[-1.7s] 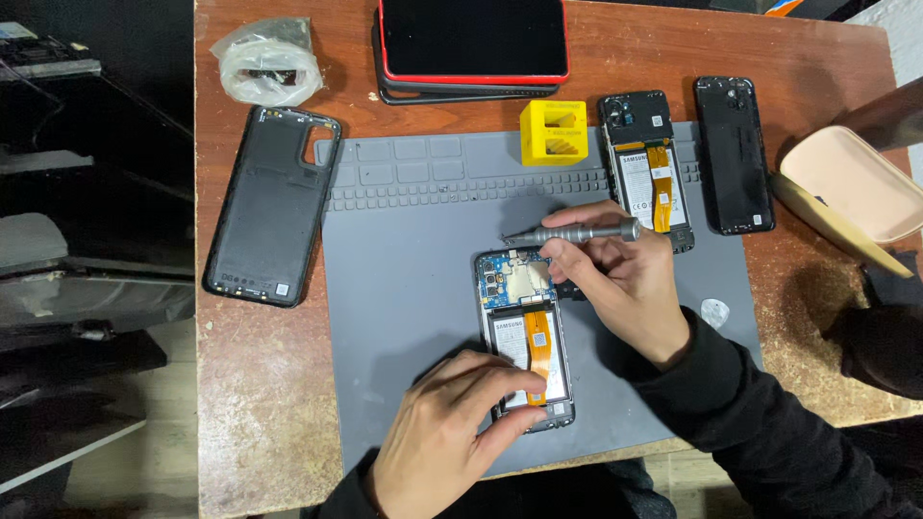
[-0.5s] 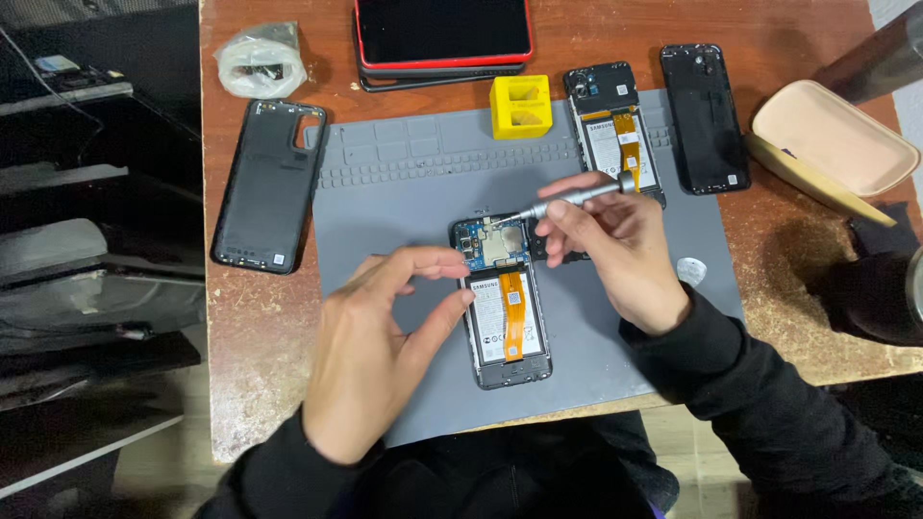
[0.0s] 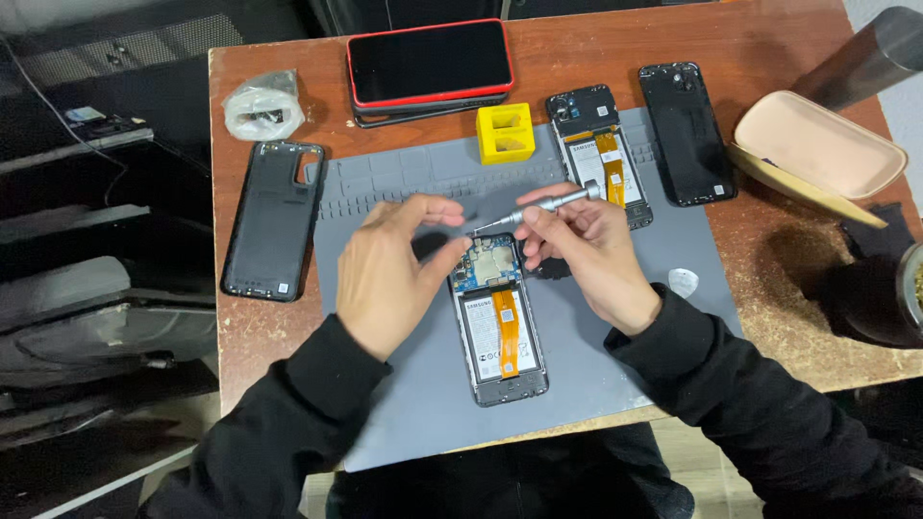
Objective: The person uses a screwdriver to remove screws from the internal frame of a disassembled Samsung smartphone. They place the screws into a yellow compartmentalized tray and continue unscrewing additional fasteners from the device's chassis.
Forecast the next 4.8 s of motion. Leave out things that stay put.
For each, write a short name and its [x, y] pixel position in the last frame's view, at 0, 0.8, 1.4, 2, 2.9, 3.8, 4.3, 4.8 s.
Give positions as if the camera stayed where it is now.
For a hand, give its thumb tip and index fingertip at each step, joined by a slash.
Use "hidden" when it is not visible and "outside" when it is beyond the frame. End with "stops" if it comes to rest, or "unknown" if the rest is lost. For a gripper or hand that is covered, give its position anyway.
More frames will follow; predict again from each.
silver precision screwdriver: [544, 206] [544, 204] [563, 193] [552, 209] [540, 209] [584, 311] [581, 357] [582, 360]
left hand: [463, 242]/[456, 220] [469, 231]/[467, 213] [463, 212]/[464, 198] [421, 335]/[395, 280] [424, 459]/[397, 341] [467, 407]/[453, 361] [487, 395]/[482, 372] [487, 394]/[484, 371]
right hand: [526, 213]/[516, 202] [526, 209]/[516, 199] [542, 197]/[535, 191] [536, 215]/[529, 208] [526, 216]/[520, 206] [567, 328]/[555, 314] [563, 368]/[555, 357] [562, 373]/[556, 360]

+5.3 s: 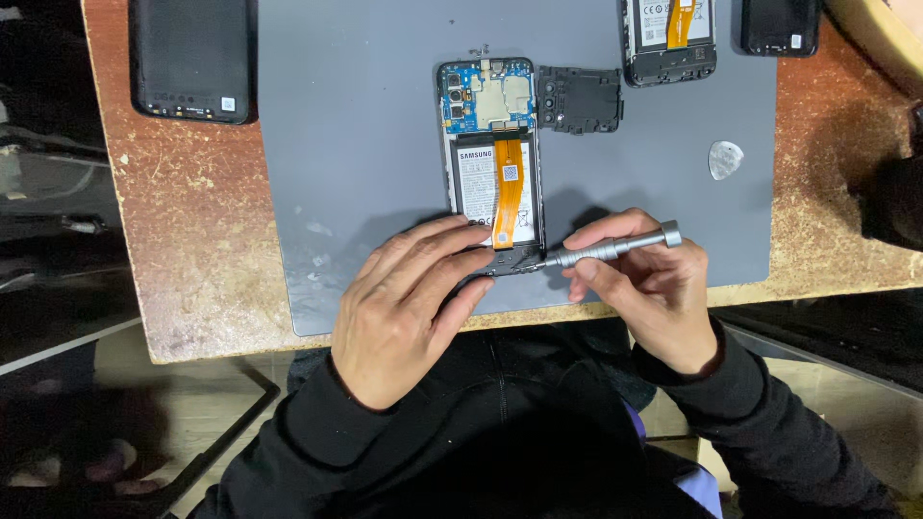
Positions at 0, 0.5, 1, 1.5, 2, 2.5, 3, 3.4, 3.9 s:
silver precision screwdriver: [607, 249] [605, 255] [606, 254] [587, 297] [569, 305] [576, 302] [560, 285] stops
left hand: [489, 277]/[487, 253] [488, 276]/[485, 254] [486, 276]/[484, 254] [495, 281]/[491, 257] [525, 281]/[513, 271] [533, 292]/[516, 258] [524, 273]/[516, 258] [519, 276]/[519, 252] [513, 274]/[510, 257]
right hand: [577, 263]/[572, 248] [572, 270]/[570, 253] [572, 269]/[574, 252] [528, 278]/[562, 282] [531, 314]/[529, 279] [517, 319]/[538, 284] [504, 305]/[546, 272] [503, 306]/[547, 273] [529, 322]/[521, 252]

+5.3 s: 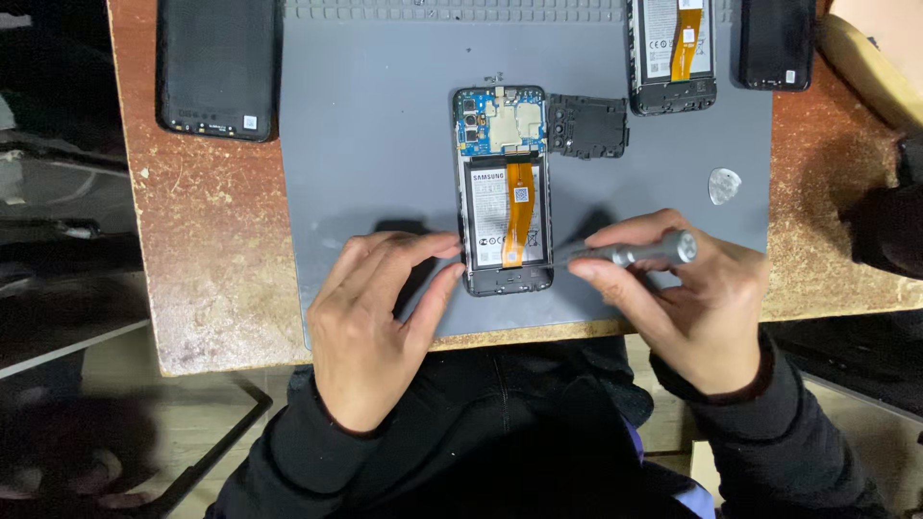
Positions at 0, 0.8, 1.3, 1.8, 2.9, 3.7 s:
silver precision screwdriver: [632, 252] [643, 202] [676, 198] [583, 224] [576, 136] [627, 204]
black plastic motherboard cover: [587, 127] [587, 127] [587, 127] [587, 127] [581, 124] [539, 188]
left hand: [455, 262]/[451, 245] [468, 248]/[460, 219] [471, 253]/[463, 211] [493, 273]/[475, 214] [478, 281]/[463, 225] [502, 201]/[499, 137]
right hand: [576, 272]/[599, 243] [604, 205]/[636, 210] [628, 194]/[637, 207] [573, 235]/[561, 179] [551, 165]/[570, 91] [573, 238]/[592, 145]

